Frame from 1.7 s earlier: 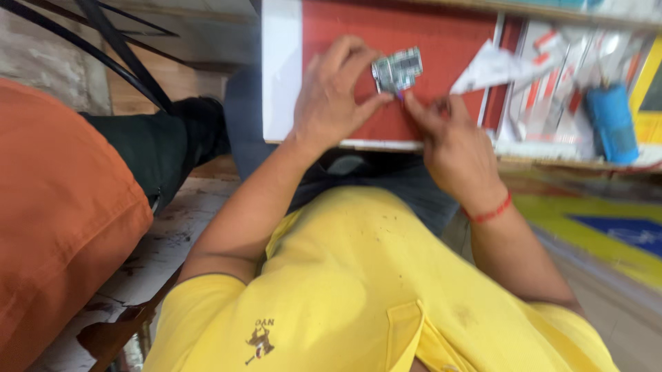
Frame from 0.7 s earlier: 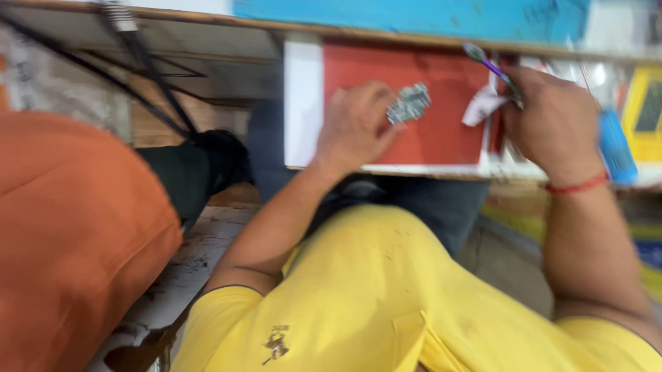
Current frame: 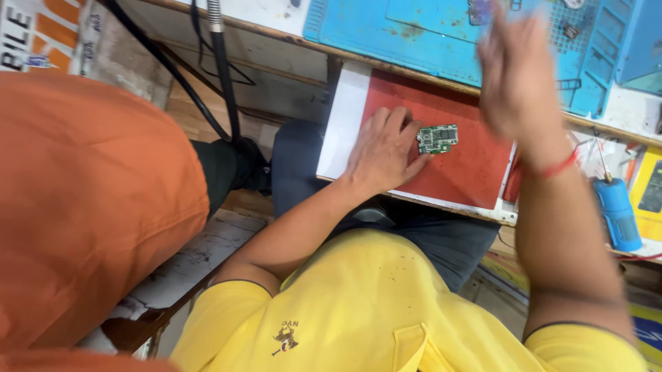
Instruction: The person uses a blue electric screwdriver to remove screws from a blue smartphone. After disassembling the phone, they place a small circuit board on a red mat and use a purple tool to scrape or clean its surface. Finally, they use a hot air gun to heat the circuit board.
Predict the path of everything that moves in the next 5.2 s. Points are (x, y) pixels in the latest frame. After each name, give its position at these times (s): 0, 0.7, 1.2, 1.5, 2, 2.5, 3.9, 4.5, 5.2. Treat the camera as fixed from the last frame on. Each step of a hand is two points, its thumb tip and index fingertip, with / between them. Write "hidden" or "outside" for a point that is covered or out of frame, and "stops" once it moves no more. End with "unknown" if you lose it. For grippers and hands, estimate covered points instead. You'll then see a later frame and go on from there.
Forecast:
purple toothbrush: (477, 141) (439, 154) (445, 163) (460, 141) (454, 149) (449, 157) (451, 151) (450, 129) (451, 133)
left hand: (427, 159)/(420, 128) (425, 163)/(416, 139) (427, 162)/(415, 137) (427, 164)/(415, 139) (421, 173)/(411, 143) (426, 163)/(416, 138) (422, 156)/(410, 133) (419, 153)/(411, 127) (421, 153)/(412, 127)

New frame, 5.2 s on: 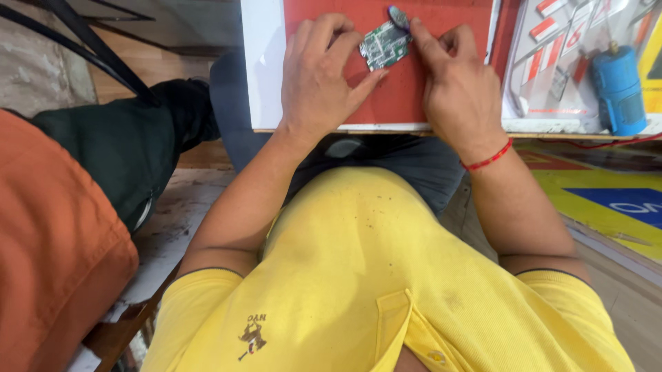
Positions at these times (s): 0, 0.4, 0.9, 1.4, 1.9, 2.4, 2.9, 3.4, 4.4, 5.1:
purple toothbrush: (416, 38) (403, 57) (413, 41) (413, 24) (410, 45) (393, 56) (418, 42) (400, 62) (392, 60) (399, 51)
left hand: (380, 75)/(361, 40) (378, 76)/(362, 40) (377, 75)/(358, 37) (379, 73)/(356, 26) (380, 77)/(364, 31) (381, 78)/(365, 27) (381, 74)/(371, 30) (378, 75)/(369, 29) stops
right hand: (432, 74)/(404, 34) (428, 81)/(403, 41) (432, 79)/(408, 40) (430, 64)/(404, 37) (437, 74)/(411, 38) (417, 88)/(391, 48) (436, 75)/(414, 32) (432, 80)/(405, 38) (421, 76)/(397, 41) (419, 76)/(397, 41)

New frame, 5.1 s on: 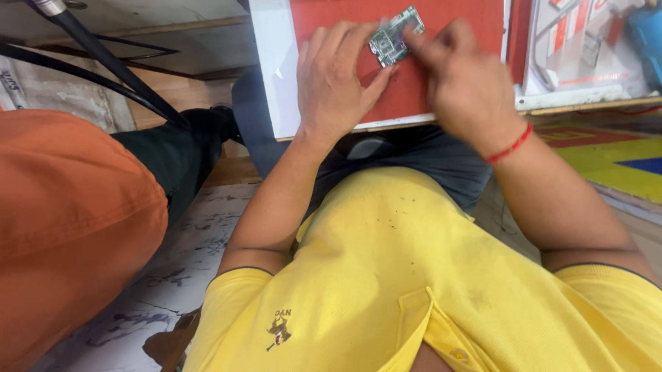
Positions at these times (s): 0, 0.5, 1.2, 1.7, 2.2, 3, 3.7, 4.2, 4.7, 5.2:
purple toothbrush: (411, 45) (425, 28) (416, 54) (410, 62) (420, 41) (418, 33) (422, 33) (410, 64) (399, 71) (413, 58)
right hand: (434, 67)/(408, 36) (445, 67)/(421, 33) (445, 70)/(413, 40) (436, 80)/(405, 49) (441, 66)/(411, 33) (444, 64)/(424, 25) (450, 56)/(420, 29) (444, 69)/(416, 41) (438, 73)/(407, 45) (446, 68)/(418, 35)

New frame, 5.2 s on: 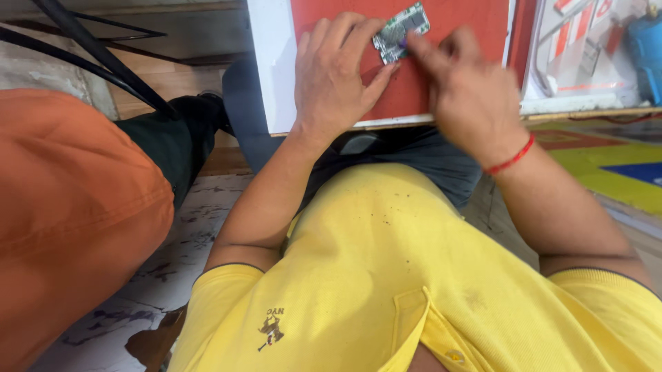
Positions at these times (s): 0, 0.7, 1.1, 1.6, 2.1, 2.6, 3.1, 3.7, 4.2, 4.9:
purple toothbrush: (410, 56) (425, 59) (390, 38) (381, 57) (386, 60) (357, 43) (372, 52) (369, 55) (369, 51) (375, 51)
left hand: (392, 69)/(379, 25) (393, 67)/(382, 26) (399, 92)/(401, 55) (372, 80)/(374, 61) (368, 95)/(380, 58) (332, 85)/(346, 35) (342, 89)/(358, 40) (337, 78)/(344, 40) (347, 77)/(354, 44) (348, 83)/(357, 50)
right hand: (442, 68)/(416, 33) (443, 78)/(430, 39) (415, 70)/(410, 30) (402, 77)/(412, 31) (443, 27)/outside (417, 47)/outside (405, 52)/(415, 0) (413, 47)/outside (422, 34)/outside (431, 30)/(454, 8)

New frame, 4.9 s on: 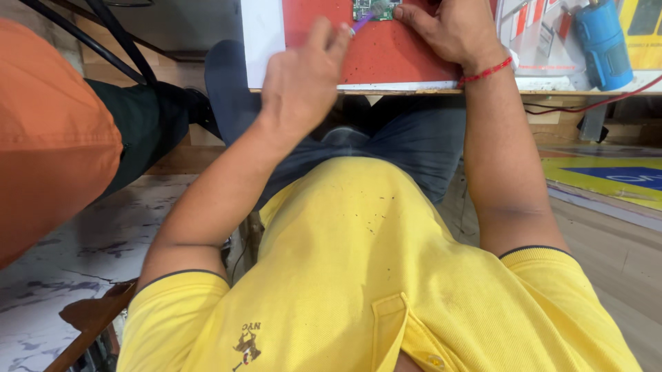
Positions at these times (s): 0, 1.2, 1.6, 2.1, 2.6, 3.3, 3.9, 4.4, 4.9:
small green circuit board: (376, 7) (383, 0) outside outside outside outside outside stops
purple toothbrush: (355, 28) (341, 14) (341, 3) (328, 8) (349, 27) (346, 28) (342, 27) (337, 20) (330, 2)
left hand: (329, 57)/(339, 26) (327, 47)/(334, 19) (326, 43)/(340, 10) (314, 39)/(324, 12) (303, 45)/(334, 9) (312, 50)/(332, 17) (301, 50)/(327, 13) (310, 52)/(334, 21) (307, 46)/(329, 9)
right hand: (405, 19)/(426, 2) (402, 16)/outside (398, 12)/outside (400, 14)/outside (401, 10)/outside (402, 10)/outside (401, 14)/outside stops

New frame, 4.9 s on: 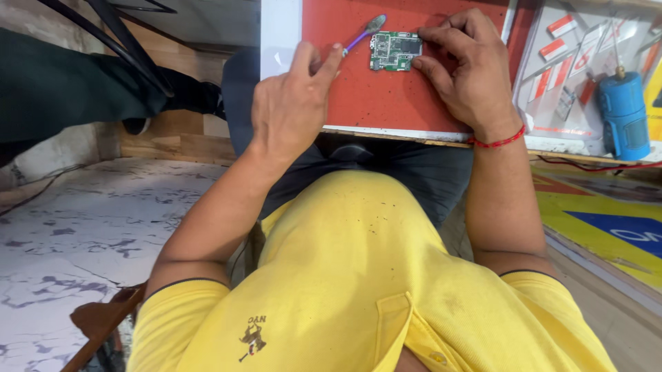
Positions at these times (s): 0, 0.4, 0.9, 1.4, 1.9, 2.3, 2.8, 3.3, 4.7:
small green circuit board: (395, 51) (392, 47) (397, 52) (402, 49) (404, 53) (406, 54) (405, 57) (404, 63) (404, 48)
purple toothbrush: (346, 49) (370, 59) (371, 47) (380, 57) (378, 83) (358, 61) (367, 80) (374, 68) (411, 64)
left hand: (320, 88)/(346, 56) (340, 91)/(363, 58) (339, 85)/(364, 51) (345, 95)/(369, 56) (345, 102)/(364, 74) (337, 93)/(350, 64) (337, 98)/(356, 70) (366, 107)/(373, 99) (400, 79)/(376, 45)
right hand: (419, 64)/(424, 36) (422, 64)/(424, 36) (425, 64)/(429, 36) (427, 63)/(435, 42) (434, 63)/(439, 40) (432, 66)/(438, 41) (433, 68)/(439, 44) (411, 93)/(417, 72) (448, 81)/(421, 42)

